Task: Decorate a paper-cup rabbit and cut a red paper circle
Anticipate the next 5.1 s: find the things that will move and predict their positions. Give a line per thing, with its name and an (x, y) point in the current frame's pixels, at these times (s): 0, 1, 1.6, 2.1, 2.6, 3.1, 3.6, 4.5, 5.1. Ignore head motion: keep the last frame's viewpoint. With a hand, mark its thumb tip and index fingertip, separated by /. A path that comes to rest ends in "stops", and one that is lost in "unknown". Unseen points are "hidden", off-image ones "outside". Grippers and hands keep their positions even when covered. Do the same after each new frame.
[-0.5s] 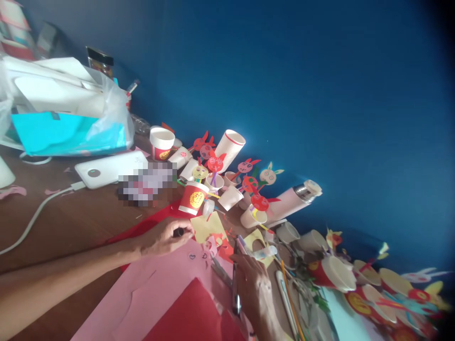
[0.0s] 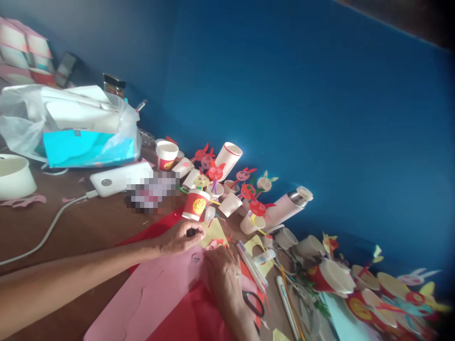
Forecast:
black marker cap: (192, 232) (189, 241) (198, 243) (206, 246) stops
red paper cup with yellow rabbit: (196, 205) (196, 205) (196, 205) (195, 205) (195, 213) (198, 221) (202, 230) (201, 228) (196, 233)
left hand: (205, 234)/(201, 241) (199, 249)/(200, 248) (206, 247)/(211, 246) (200, 187)/(202, 186) (199, 197)/(202, 196) (206, 205)/(206, 208) (209, 220)/(208, 223) (207, 229)/(216, 227) (223, 271)/(224, 272)
right hand: (212, 259)/(204, 259) (213, 254)/(208, 258) (231, 238)/(228, 244) (231, 237)/(226, 244) (227, 237)/(223, 242) (233, 235)/(228, 236) (237, 237)/(230, 237) (231, 242)/(225, 241) (229, 243)/(223, 242)

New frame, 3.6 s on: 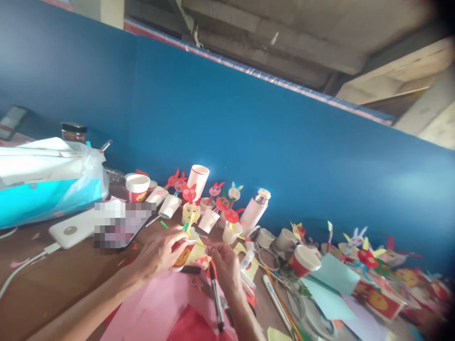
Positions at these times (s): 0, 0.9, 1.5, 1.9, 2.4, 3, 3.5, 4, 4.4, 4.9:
red paper cup with yellow rabbit: (183, 253) (181, 250) (177, 258) (176, 256) (176, 254) (177, 252) (178, 250) (178, 252) (175, 251) (160, 236)
left hand: (186, 240)/(186, 243) (185, 248)/(193, 244) (206, 285)/(208, 287) (201, 266)/(202, 262) (200, 260)/(197, 262) (199, 258)/(198, 262) (200, 260)/(197, 261) (201, 261)/(198, 264) (197, 259)/(195, 261) (181, 246)/(179, 248)
right hand: (214, 249)/(208, 250) (211, 255)/(206, 257) (210, 257)/(205, 258) (207, 257)/(203, 261) (206, 260)/(201, 265) (207, 258)/(201, 259) (204, 260)/(201, 268) (204, 264)/(200, 270) (212, 254)/(207, 256) (214, 260)/(209, 265)

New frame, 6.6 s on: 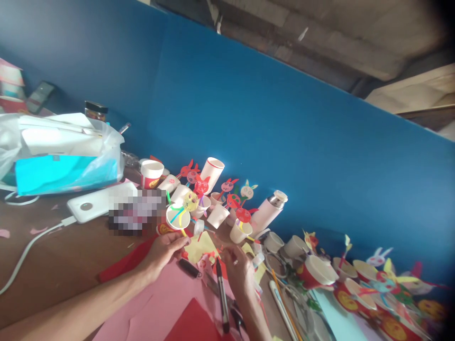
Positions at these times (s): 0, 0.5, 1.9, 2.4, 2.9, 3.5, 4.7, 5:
roll of clear tape: (198, 227) (198, 227) (198, 227) (198, 227) (198, 227) (213, 242) hidden hidden
right hand: (229, 251)/(223, 253) (216, 256)/(214, 267) (197, 246)/(195, 247) (199, 247)/(194, 251) (207, 246)/(204, 243) (216, 248)/(216, 246) (200, 247)/(199, 259) (205, 251)/(202, 258)

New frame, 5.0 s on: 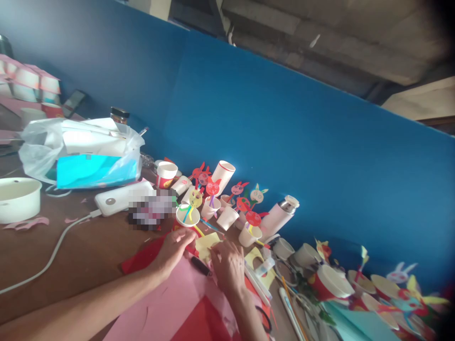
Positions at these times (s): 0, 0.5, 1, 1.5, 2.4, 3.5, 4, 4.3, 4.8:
roll of clear tape: hidden (217, 246) (221, 249) (211, 262) (214, 261) (209, 264) stops
left hand: (198, 233)/(196, 242) (198, 239)/(195, 248) (201, 242)/(199, 253) (213, 261)/(214, 256) (212, 258)/(213, 250) (206, 247)/(208, 260) (210, 253)/(213, 264) (209, 249)/(214, 268) (204, 245)/(218, 261)
right hand: (216, 250)/(212, 256) (214, 253)/(210, 261) (228, 256)/(223, 250) (220, 256)/(217, 266) (219, 273)/(215, 269) (212, 274)/(210, 274) stops

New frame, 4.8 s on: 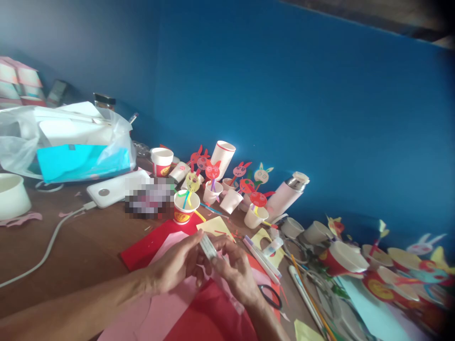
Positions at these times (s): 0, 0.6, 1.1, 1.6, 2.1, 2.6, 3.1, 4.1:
left hand: (203, 229)/(220, 245) (210, 239)/(221, 241) (209, 238)/(225, 240) (204, 231)/(225, 246) (204, 235)/(225, 240) (203, 232)/(220, 234) (207, 241)/(221, 236) (205, 237)/(222, 233)

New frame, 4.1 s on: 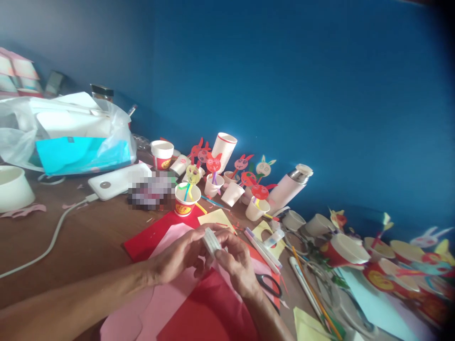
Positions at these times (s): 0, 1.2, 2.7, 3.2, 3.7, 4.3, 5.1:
roll of clear tape: (212, 242) (206, 235) (212, 247) (208, 242) (213, 247) (214, 247) (212, 251)
left hand: (206, 228)/(223, 225) (202, 219)/(217, 214) (215, 240)/(224, 224) (204, 224)/(220, 221) (218, 248)/(224, 227) (206, 230)/(222, 228) (210, 237)/(223, 227)
right hand: (214, 250)/(214, 253) (210, 247)/(205, 236) (214, 247)/(214, 264) (214, 252)/(208, 250) (214, 252)/(215, 261) (217, 256)/(211, 254) (207, 258)/(205, 259)

